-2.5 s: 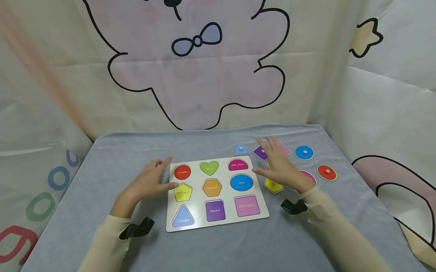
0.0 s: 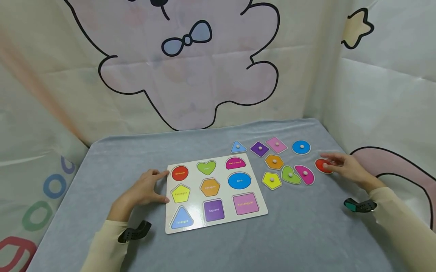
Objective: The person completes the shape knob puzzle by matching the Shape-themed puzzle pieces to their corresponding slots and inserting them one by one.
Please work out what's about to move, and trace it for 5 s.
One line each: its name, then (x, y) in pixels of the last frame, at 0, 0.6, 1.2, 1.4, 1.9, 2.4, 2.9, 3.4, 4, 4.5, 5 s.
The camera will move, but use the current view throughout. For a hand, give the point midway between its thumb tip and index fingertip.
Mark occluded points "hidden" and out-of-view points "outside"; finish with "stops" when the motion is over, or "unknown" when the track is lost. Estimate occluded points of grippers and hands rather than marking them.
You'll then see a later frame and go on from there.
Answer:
red circle puzzle piece: (324, 166) (324, 166) (323, 164) (319, 161) (304, 158) (287, 158) (269, 162) (256, 163) (236, 162) (221, 165) (211, 167)
right hand: (327, 162) (329, 166) (328, 163) (325, 161) (308, 158) (292, 158) (274, 162) (260, 163) (240, 162) (225, 166) (214, 166)

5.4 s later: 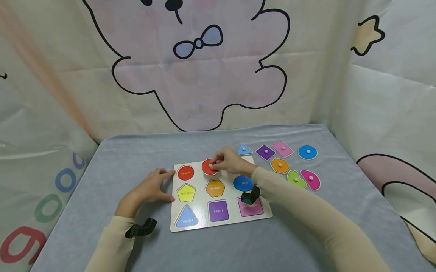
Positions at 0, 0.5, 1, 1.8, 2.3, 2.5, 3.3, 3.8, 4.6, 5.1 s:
red circle puzzle piece: (211, 168) (201, 172) (193, 171) (185, 172) stops
right hand: (213, 168) (202, 172) (195, 171) (187, 173) (187, 174) (186, 173) (195, 165) (208, 165) (242, 165) (262, 166)

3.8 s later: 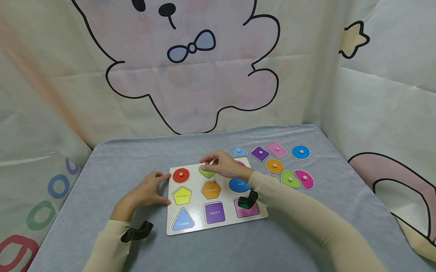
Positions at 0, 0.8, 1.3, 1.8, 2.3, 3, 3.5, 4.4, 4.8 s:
green heart puzzle piece: (290, 179) (290, 179) (290, 179) (290, 179) (290, 179) (290, 179) (289, 179) (287, 172) (275, 164)
right hand: (203, 166) (237, 166) (257, 167) (273, 165) (285, 168) (293, 179) (294, 182) (294, 172) (283, 165)

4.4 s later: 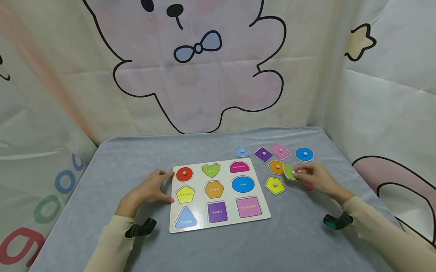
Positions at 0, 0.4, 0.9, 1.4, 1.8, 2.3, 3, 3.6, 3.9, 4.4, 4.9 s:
green heart puzzle piece: (291, 173) (279, 164) (268, 161) (258, 159) (253, 158) (245, 158) (234, 159) (228, 158) (225, 158) (220, 157) (213, 162)
right hand: (297, 174) (286, 166) (275, 162) (265, 159) (260, 159) (252, 158) (241, 159) (234, 158) (231, 157) (226, 157) (218, 161)

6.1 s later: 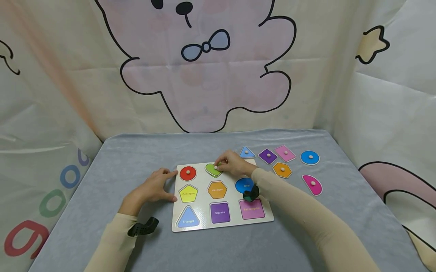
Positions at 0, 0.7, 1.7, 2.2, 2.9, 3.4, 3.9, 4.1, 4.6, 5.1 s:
right hand: (217, 169) (217, 170) (217, 171) (224, 165) (240, 164) (256, 165) (275, 167) (284, 165) (302, 168) (313, 179)

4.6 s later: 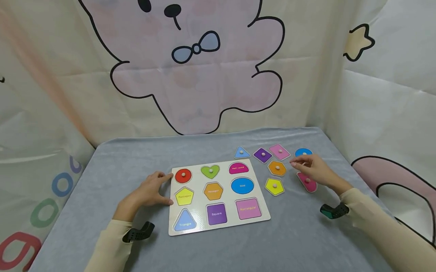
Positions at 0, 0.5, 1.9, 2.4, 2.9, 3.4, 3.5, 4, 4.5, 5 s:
magenta half-round puzzle piece: (307, 182) (307, 182) (305, 181) (305, 177) (299, 169) (286, 162) (284, 162) (275, 159) (264, 160) (255, 162)
right hand: (295, 166) (306, 176) (310, 181) (309, 177) (303, 170) (291, 165) (289, 164) (279, 162) (269, 161) (258, 163)

